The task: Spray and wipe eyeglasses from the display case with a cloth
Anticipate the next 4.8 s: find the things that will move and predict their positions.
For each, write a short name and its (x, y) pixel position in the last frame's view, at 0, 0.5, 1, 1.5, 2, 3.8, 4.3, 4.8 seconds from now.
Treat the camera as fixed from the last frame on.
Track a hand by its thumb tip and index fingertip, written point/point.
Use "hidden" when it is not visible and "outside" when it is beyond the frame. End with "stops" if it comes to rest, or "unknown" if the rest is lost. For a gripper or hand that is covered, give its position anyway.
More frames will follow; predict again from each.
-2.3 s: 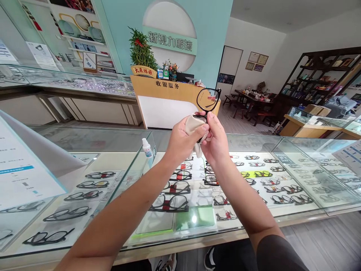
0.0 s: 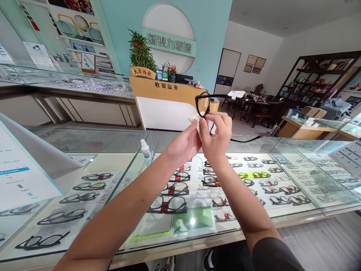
black eyeglasses with red tag: (205, 114) (215, 109) (210, 127) (204, 123) (194, 125) (212, 127) (210, 137) (194, 106)
cream cleaning cloth: (197, 124) (195, 131) (186, 126) (194, 125) (184, 125) (128, 146) (142, 174) (142, 174)
left hand: (200, 118)/(209, 122) (193, 124)/(196, 122) (179, 131)/(186, 119) (199, 124)/(199, 121) (191, 119)/(187, 132) (140, 125)/(123, 122) (201, 147)/(200, 110) (182, 116)/(167, 86)
right hand: (204, 118)/(202, 120) (212, 115)/(212, 116) (210, 133)/(208, 134) (206, 133)/(200, 135) (194, 138)/(189, 137) (214, 122)/(212, 131) (211, 131)/(216, 140) (213, 119)/(220, 102)

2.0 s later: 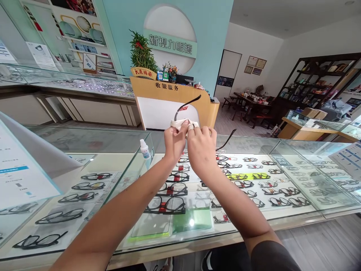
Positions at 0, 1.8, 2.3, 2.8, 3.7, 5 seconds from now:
black eyeglasses with red tag: (193, 125) (210, 128) (208, 137) (193, 106) (194, 103) (197, 107)
cream cleaning cloth: (183, 126) (127, 146) (140, 174) (140, 174) hidden hidden
left hand: (191, 119)/(186, 133) (140, 125)/(122, 122) (199, 147)/(198, 111) (181, 116)/(166, 86) (183, 112)/(168, 91) (189, 116)/(171, 98)
right hand: (193, 138)/(188, 137) (213, 122)/(210, 132) (210, 132)/(215, 141) (212, 119)/(219, 102) (208, 118)/(221, 103) (205, 117)/(221, 104)

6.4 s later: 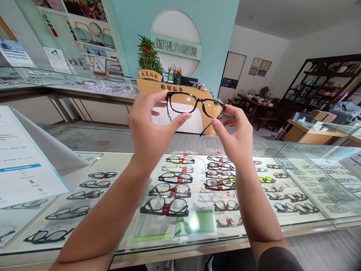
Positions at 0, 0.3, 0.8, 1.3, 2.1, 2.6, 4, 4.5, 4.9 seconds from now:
black eyeglasses with red tag: (197, 105) (195, 105) (194, 105) (196, 104) (199, 107) (198, 107) (198, 107) (196, 110) (200, 113)
left hand: (192, 116)/(172, 94) (191, 115)/(171, 93) (191, 115)/(169, 90) (188, 114)/(171, 90) (195, 118)/(173, 98) (196, 118)/(173, 100) (191, 122)/(172, 94) (191, 121)/(165, 94) (195, 125)/(172, 96)
right hand: (213, 120)/(222, 107) (211, 121)/(215, 110) (208, 122)/(216, 110) (208, 120)/(222, 106) (215, 119)/(223, 104) (215, 120)/(220, 108) (221, 114)/(223, 106) (228, 115)/(227, 105) (236, 115)/(232, 108)

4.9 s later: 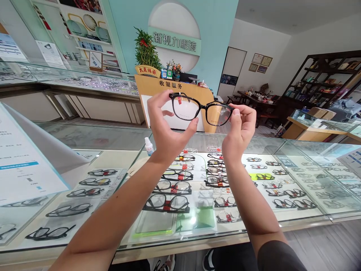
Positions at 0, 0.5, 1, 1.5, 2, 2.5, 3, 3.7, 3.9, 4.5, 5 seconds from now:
black eyeglasses with red tag: (201, 109) (204, 111) (200, 112) (203, 120) (203, 120) (204, 117) (202, 112) (226, 172) (228, 187) (225, 197) (221, 196)
left hand: (196, 122)/(172, 92) (197, 121)/(176, 95) (195, 120)/(177, 92) (198, 128)/(194, 97) (203, 130)/(193, 97) (195, 119)/(193, 115) (202, 120)/(202, 121) (226, 171)/(221, 178) (226, 187)/(221, 194) (223, 194)/(216, 199) (222, 181)/(218, 185)
right hand: (238, 112)/(233, 104) (240, 113)/(235, 102) (230, 109)/(223, 107) (206, 123)/(204, 125) (205, 124)/(203, 126) (206, 120)/(204, 123) (201, 126)/(199, 120) (252, 146)/(252, 148) (249, 150)/(249, 151) (245, 151)/(245, 151) (243, 151)/(241, 151)

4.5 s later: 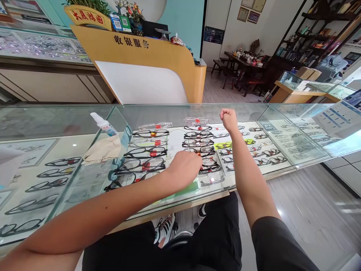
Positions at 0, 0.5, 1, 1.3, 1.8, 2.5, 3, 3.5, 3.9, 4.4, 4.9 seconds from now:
dark eyeglasses with orange tag: (205, 153) (205, 153) (206, 150) (191, 118) (157, 78) (164, 82) (162, 84) (166, 87) (166, 82) (157, 75) (148, 72)
left hand: (198, 165)/(192, 171) (197, 153)/(194, 157) (199, 151)/(197, 157) (181, 118)/(182, 119) (49, 33)/(76, 49) (54, 42)/(75, 54) (80, 54)/(90, 60) (90, 71)/(93, 72) (100, 71)/(102, 75) (83, 57)/(86, 63) (83, 49)/(88, 59)
right hand: (222, 119)/(222, 119) (220, 120)/(219, 120) (220, 120)/(218, 120) (218, 119)/(216, 120) (116, 69)/(117, 80) (102, 71)/(113, 89) (82, 68)/(118, 84) (95, 77)/(129, 90) (130, 78)/(132, 77) (152, 53)/(152, 55) (128, 48)/(133, 70)

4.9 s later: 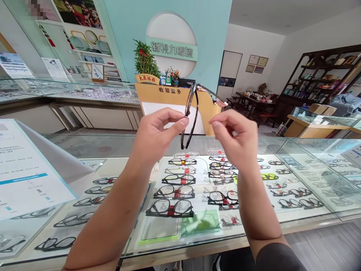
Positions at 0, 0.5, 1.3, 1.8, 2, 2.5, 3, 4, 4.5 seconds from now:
dark eyeglasses with orange tag: (190, 115) (195, 118) (194, 116) (195, 121) (191, 117) (172, 103) (184, 108) (209, 113) (214, 113)
small spray bottle: (155, 154) (155, 154) (155, 154) (155, 154) (155, 154) (155, 154) (155, 154) (155, 154) (162, 145)
left hand: (190, 121)/(185, 122) (195, 124)/(190, 124) (193, 121)/(189, 122) (193, 125)/(189, 127) (188, 122)/(184, 123) (171, 106)/(168, 109) (184, 114)/(180, 115) (145, 125)/(132, 117) (169, 142)/(165, 139)
right hand: (213, 121)/(212, 130) (209, 132)/(209, 138) (208, 125)/(211, 114) (210, 129)/(226, 94) (210, 129)/(216, 100) (208, 126)/(208, 124) (200, 139)/(206, 143) (199, 127)/(193, 122) (205, 126)/(198, 123)

